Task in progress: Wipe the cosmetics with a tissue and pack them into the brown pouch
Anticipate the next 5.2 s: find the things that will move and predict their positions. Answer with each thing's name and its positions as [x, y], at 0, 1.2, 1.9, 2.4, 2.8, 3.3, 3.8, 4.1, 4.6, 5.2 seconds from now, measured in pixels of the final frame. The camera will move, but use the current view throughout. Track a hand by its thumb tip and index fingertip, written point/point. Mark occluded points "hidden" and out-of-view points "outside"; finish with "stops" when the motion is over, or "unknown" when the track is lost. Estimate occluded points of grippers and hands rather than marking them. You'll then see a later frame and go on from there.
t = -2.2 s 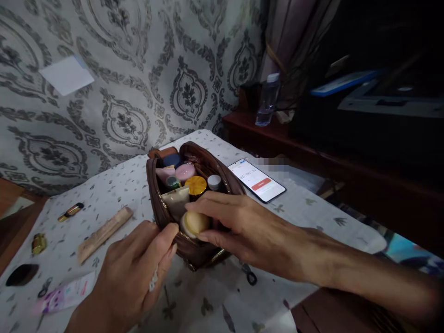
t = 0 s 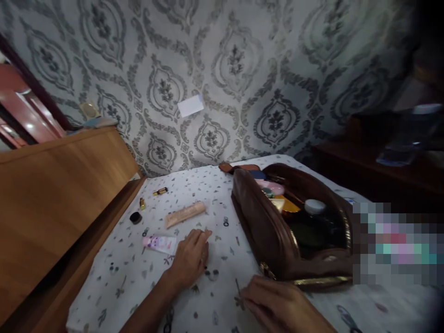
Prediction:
shiny gold cosmetic bottle: [142, 203] hidden [198, 226] [200, 233] [202, 233] [200, 231] [204, 227] stops
crumpled white tissue: hidden hidden [184, 232] [183, 234] [182, 240] stops

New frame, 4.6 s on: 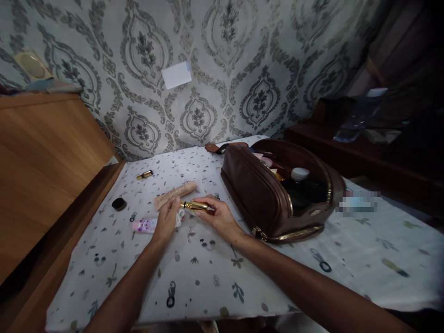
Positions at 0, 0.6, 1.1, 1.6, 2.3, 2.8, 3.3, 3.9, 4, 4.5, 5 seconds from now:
left hand: [180, 196]/[183, 208] [183, 200]/[184, 201] [183, 201]/[185, 199] [185, 201]/[185, 201] [183, 200]/[184, 201] [184, 202]/[184, 198] [182, 198]/[184, 204] stops
right hand: [195, 211]/[192, 203] [197, 206]/[195, 201] [197, 203]/[193, 205] [199, 199]/[196, 202] [194, 209]/[197, 204] [198, 200]/[199, 210] [197, 201]/[201, 211] stops

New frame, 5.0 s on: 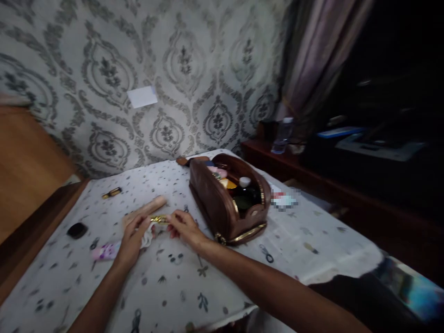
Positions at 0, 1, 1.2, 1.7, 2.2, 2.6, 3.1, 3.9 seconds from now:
shiny gold cosmetic bottle: [160, 219] [158, 215] [158, 220] [158, 222] [153, 227] [153, 232] [149, 237] [160, 226]
right hand: [162, 214]/[168, 224] [165, 211]/[169, 221] [161, 216]/[166, 224] [161, 215]/[168, 228] [152, 228]/[160, 238] [152, 228]/[160, 235] [147, 242]/[155, 244] [158, 219]/[162, 220]

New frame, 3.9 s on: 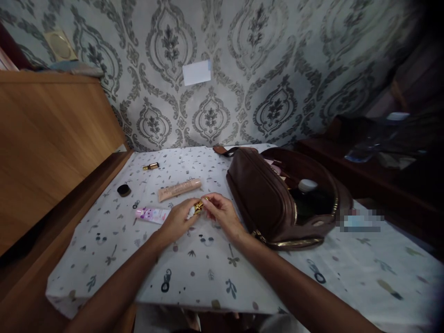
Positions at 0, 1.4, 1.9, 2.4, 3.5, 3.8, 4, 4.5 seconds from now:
shiny gold cosmetic bottle: [199, 205] [198, 201] [196, 202] [196, 204] [204, 209] [208, 208] [206, 208] [200, 208]
crumpled white tissue: hidden [187, 206] [186, 206] [185, 207] [192, 209] [204, 213] [207, 214] [187, 213]
left hand: [199, 214]/[206, 203] [197, 207]/[197, 204] [197, 209]/[196, 205] [197, 211]/[195, 206] [200, 209]/[202, 204] [209, 215]/[209, 202] [210, 220]/[209, 210] [201, 211]/[196, 210]

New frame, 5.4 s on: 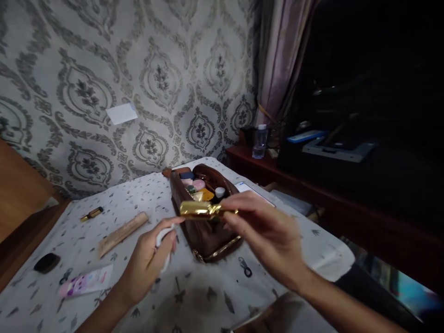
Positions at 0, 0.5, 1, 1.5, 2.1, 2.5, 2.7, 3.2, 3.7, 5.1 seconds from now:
shiny gold cosmetic bottle: [207, 210] [236, 190] [212, 202] [208, 201] [206, 208] [207, 212] [217, 218] [216, 222] stops
crumpled white tissue: [164, 244] [197, 230] [190, 242] [195, 232] [182, 226] [196, 201] [215, 209] [224, 223] [171, 240] [128, 228]
long beige cosmetic tube: [123, 233] [123, 233] [123, 233] [123, 233] [123, 233] [123, 233] [123, 233] [123, 233] [123, 233] [133, 228]
left hand: [176, 230]/[183, 221] [200, 232]/[206, 209] [190, 243]/[196, 218] [198, 233]/[204, 211] [191, 209]/[189, 202] [201, 213]/[204, 200] [219, 215]/[219, 213] [209, 226]/[216, 224] [182, 237]/[181, 237] [132, 235]/[133, 225]
right hand: [224, 215]/[219, 210] [251, 190]/[246, 185] [219, 197]/[213, 207] [207, 196]/[208, 204] [223, 221]/[217, 202] [237, 239]/[223, 241] [238, 239]/[223, 238] [235, 238]/[222, 233] [224, 232]/[213, 226] [148, 250]/[138, 236]

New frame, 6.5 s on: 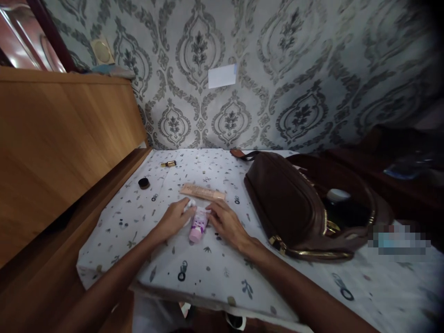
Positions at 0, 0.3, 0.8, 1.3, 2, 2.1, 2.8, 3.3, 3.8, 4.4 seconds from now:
crumpled white tissue: [190, 205] [192, 208] [195, 213] [192, 206] hidden hidden hidden hidden [186, 198] hidden
pink and white cosmetic tube: [199, 224] [199, 230] [197, 225] [200, 217] [200, 215] [200, 214] [208, 214] [199, 212] [197, 213] [198, 219]
left hand: [196, 208]/[192, 212] [204, 213]/[207, 208] [195, 208]/[198, 205] [192, 200]/[192, 207] [190, 201]/[191, 206] [187, 200]/[187, 204] [206, 205]/[204, 211] [192, 194]/[189, 207] [184, 186]/[185, 190] [190, 217]/[191, 210]
right hand: [208, 213]/[205, 213] [195, 233]/[206, 232] [198, 237]/[196, 234] [201, 228]/[206, 217] [205, 223]/[209, 222] [206, 222]/[209, 221] [204, 219]/[210, 214] [205, 214]/[205, 209] [204, 215]/[205, 210] [206, 223]/[204, 215]

